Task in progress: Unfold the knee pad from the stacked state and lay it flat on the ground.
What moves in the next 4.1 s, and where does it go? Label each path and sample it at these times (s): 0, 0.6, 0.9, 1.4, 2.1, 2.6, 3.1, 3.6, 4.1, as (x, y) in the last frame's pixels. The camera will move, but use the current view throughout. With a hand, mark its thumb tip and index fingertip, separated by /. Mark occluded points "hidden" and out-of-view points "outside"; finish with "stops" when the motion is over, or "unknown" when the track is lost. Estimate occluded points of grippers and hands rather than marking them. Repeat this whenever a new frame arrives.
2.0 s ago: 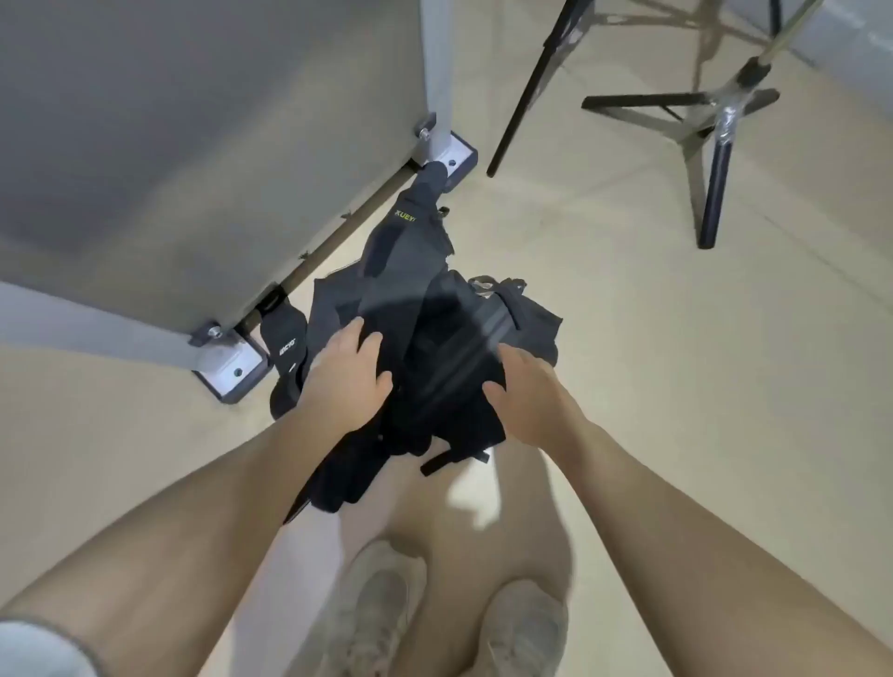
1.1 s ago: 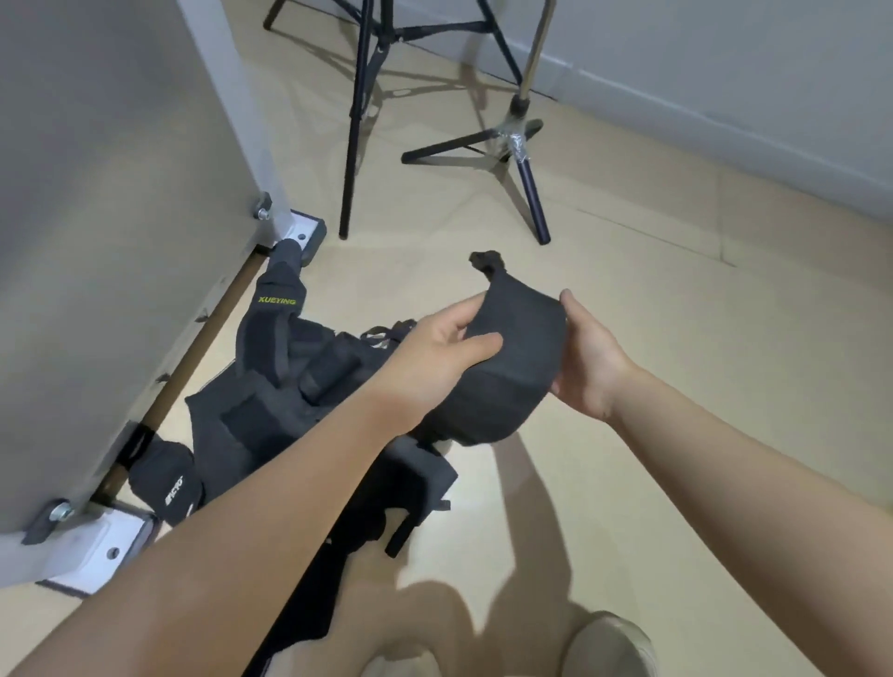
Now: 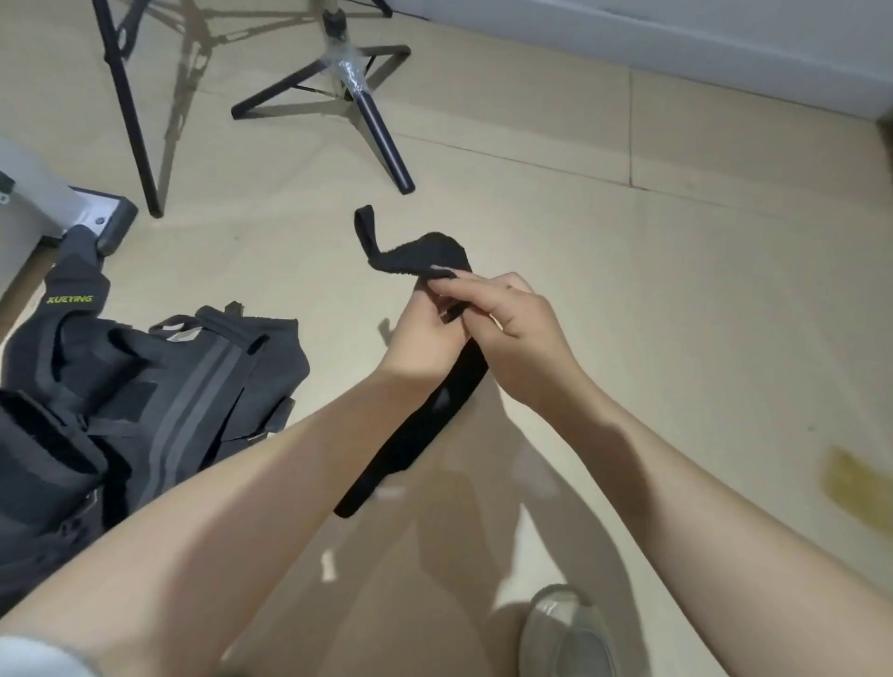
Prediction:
black wrap with white JINCYO label: (458, 356) (494, 320) (451, 319) (490, 426) (467, 406) (459, 382) (464, 313) stops
left hand: (468, 302)/(481, 295) (489, 284)/(505, 259) (442, 237)/(441, 205) (416, 370)/(438, 323) (447, 407)/(445, 390) (463, 434)/(450, 364) (460, 369)/(457, 297) (207, 420)/(215, 363) (130, 510)/(143, 429)
right hand: (474, 314)/(424, 282) (521, 306)/(511, 234) (474, 362)/(452, 326) (451, 396)/(430, 383) (509, 315)/(500, 284) (461, 370)/(473, 322) (507, 347)/(503, 315) (334, 388)/(333, 368) (159, 470)/(207, 427)

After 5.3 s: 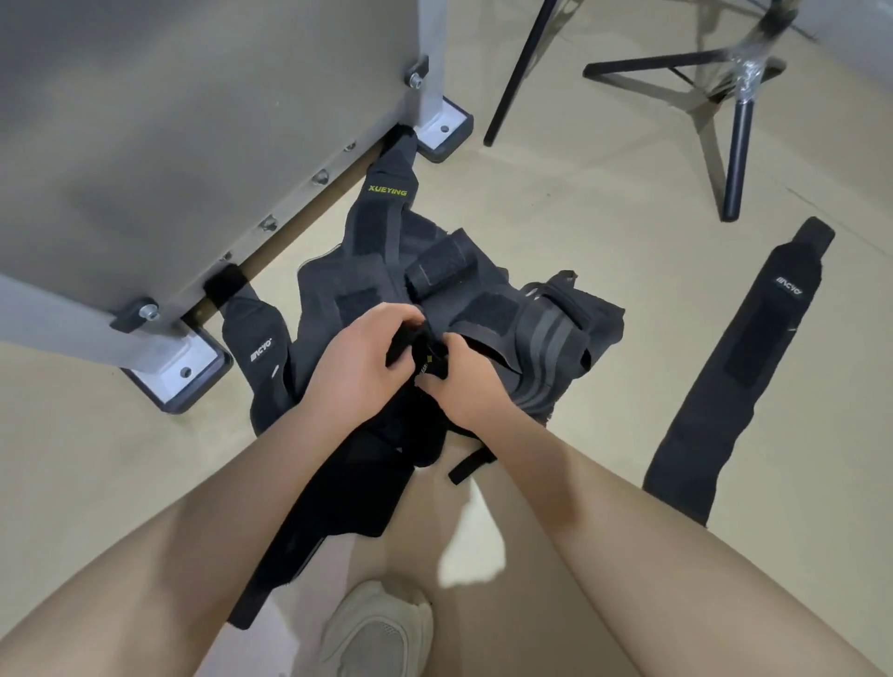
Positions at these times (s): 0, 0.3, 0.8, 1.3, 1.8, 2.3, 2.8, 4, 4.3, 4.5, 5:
black wrap with white text and yellow diamond label: (433, 370) (468, 357) (533, 374) (553, 358) (614, 368) (591, 370) (611, 371) (578, 396) (598, 407) (595, 400) (630, 359)
black wrap with yellow XUEYING logo: (377, 251) (377, 251) (435, 289) (423, 313) (430, 290) stops
left hand: (407, 344)/(418, 312) (389, 363)/(412, 335) (451, 336)/(447, 345) (397, 356)/(386, 342) (529, 408)/(546, 384) (486, 375)/(501, 366) (462, 407)/(483, 394) (521, 403)/(525, 420) (562, 379)/(569, 375) (560, 380)/(554, 396) (470, 403)/(483, 393)
right hand: (420, 374)/(434, 354) (485, 345)/(480, 346) (579, 385)/(551, 374) (571, 318)/(582, 323) (662, 327)/(647, 322) (711, 337)/(687, 332) (741, 338)/(736, 333) (584, 365)/(593, 375) (572, 358)/(579, 372) (584, 359)/(596, 376) (658, 322)/(660, 330)

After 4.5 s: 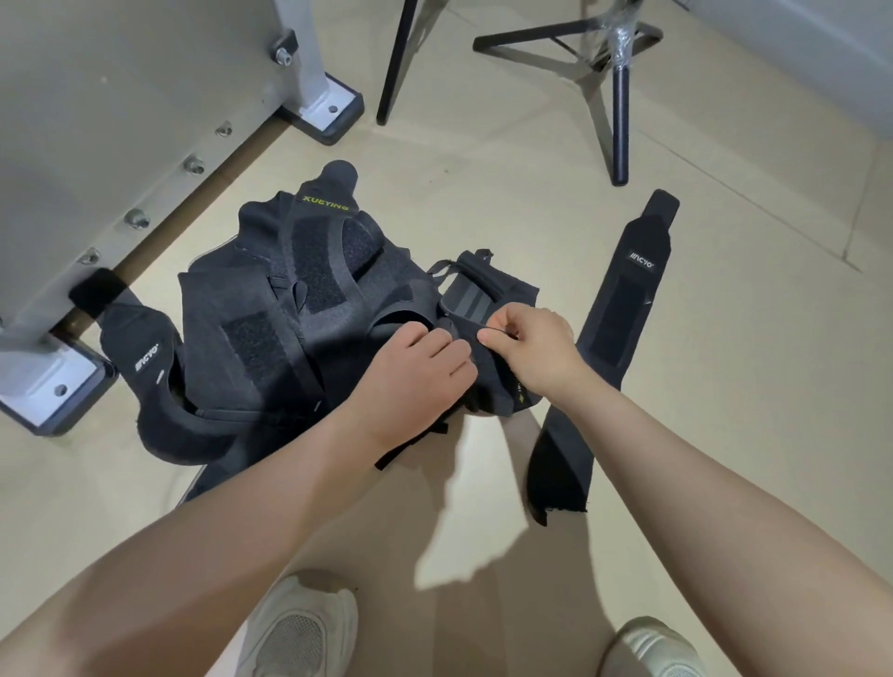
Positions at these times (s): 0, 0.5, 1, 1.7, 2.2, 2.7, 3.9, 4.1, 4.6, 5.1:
black wrap with white text and yellow diamond label: (488, 366) (517, 320) (719, 286) (598, 360) (537, 377) (526, 393) (802, 410) (773, 425) (742, 407) (695, 392)
left hand: (448, 349)/(449, 366) (377, 385)/(393, 373) (675, 321)/(713, 177) (609, 316)/(645, 294) (556, 374)/(591, 302) (534, 360)/(513, 368) (867, 456)/(886, 441) outside (800, 409)/(774, 344) (638, 429)/(651, 358)
right hand: (480, 327)/(490, 342) (540, 283)/(541, 290) outside (623, 422)/(605, 380) (560, 357)/(553, 345) (537, 406)/(539, 375) outside outside (870, 338)/outside (680, 404)/(702, 372)

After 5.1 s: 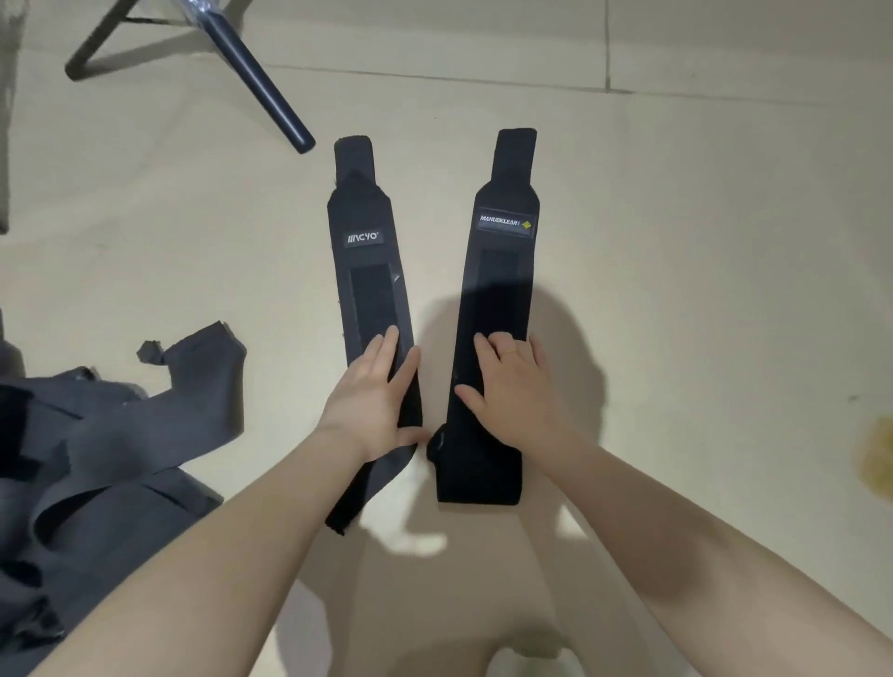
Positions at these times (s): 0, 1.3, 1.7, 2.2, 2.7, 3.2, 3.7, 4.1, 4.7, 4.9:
black wrap with white text and yellow diamond label: (491, 342) (483, 370) (482, 371) (471, 387) stops
black wrap with yellow XUEYING logo: (98, 454) (98, 454) (98, 454) (98, 454) (105, 489) (116, 446) (50, 454) (81, 442) (348, 396) (656, 457)
left hand: (432, 424)/(416, 336) (449, 521)/(444, 570) (417, 510)/(404, 517) (109, 532)/(124, 451) (19, 551)/outside (90, 538)/(62, 472) (65, 481)/(82, 449) (13, 565)/(51, 504) (216, 281)/(233, 270) (623, 259)/(694, 246)
right hand: (459, 376)/(478, 321) (497, 467)/(506, 411) (465, 531)/(448, 479) (180, 518)/(183, 502) (19, 501)/(30, 444) (109, 433)/(78, 426) (11, 432)/outside (60, 415)/(38, 413) unknown

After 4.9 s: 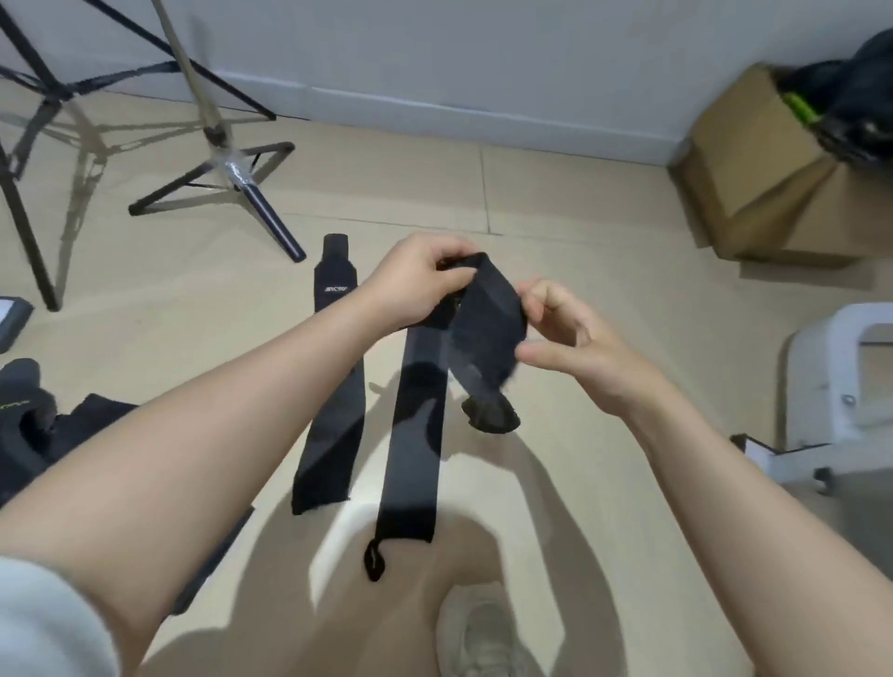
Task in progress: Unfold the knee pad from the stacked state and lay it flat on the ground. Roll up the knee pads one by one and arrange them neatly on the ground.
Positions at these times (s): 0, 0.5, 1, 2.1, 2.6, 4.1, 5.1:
black wrap with white text and yellow diamond label: (420, 398) (420, 398) (420, 398) (431, 379) (411, 362) (347, 384) (347, 384)
black wrap with yellow XUEYING logo: (486, 328) (588, 406) (521, 358) (501, 359) (484, 368) stops
black wrap with white XTEP logo: hidden hidden hidden hidden hidden (142, 471) (148, 397)
left hand: (472, 274)/(491, 269) (529, 339)/(500, 315) (487, 324)/(487, 289) (457, 409)/(456, 349) (432, 383)/(429, 331) (76, 556)/(74, 501) (93, 555)/(83, 492)
right hand: (508, 350)/(531, 324) (579, 362)/(556, 343) (527, 300)/(522, 280) (489, 365)/(490, 346) (524, 399)/(529, 396) (162, 469)/(178, 454) (159, 353)/(136, 346)

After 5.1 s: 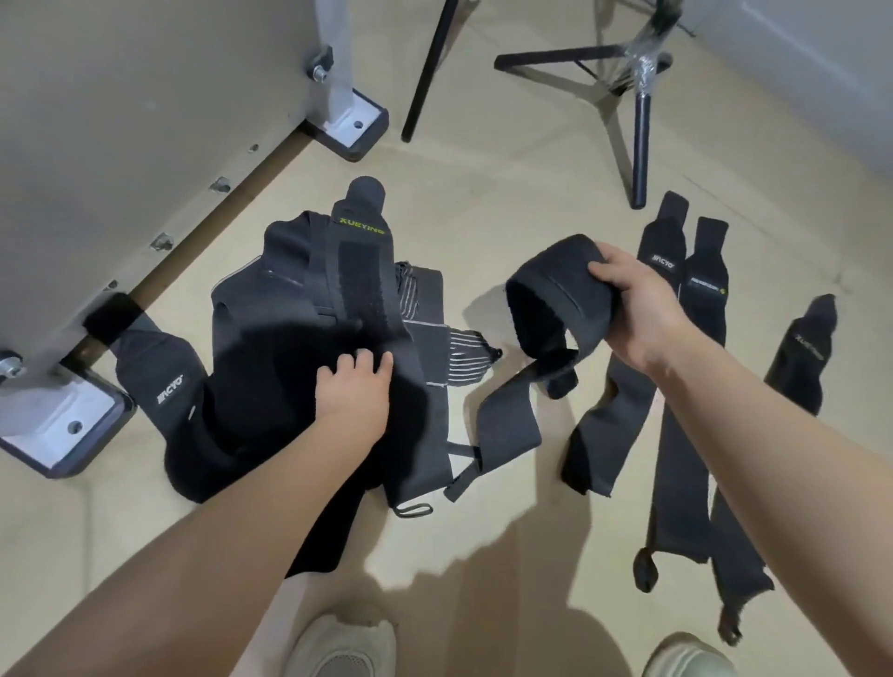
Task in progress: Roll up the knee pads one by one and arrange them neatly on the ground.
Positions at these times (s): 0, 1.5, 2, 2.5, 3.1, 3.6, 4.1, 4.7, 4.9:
black wrap with white XTEP logo: (558, 314) (624, 408) (648, 415) (603, 315) (571, 314) (578, 304) stops
left hand: (381, 411)/(386, 344) (613, 388)/(666, 299) (626, 441)/(629, 350) (585, 302)/(616, 250) (565, 363)/(573, 305) (552, 342)/(565, 317) (333, 358)/(326, 291) (328, 371)/(323, 307) (329, 367)/(329, 313)
right hand: (585, 271)/(567, 249) (675, 359)/(689, 337) (711, 362)/(731, 301) (672, 226)/(686, 184) (574, 351)/(592, 304) (595, 366)/(606, 341) (432, 331)/(425, 323) (398, 297)/(371, 294) (406, 282)/(389, 286)

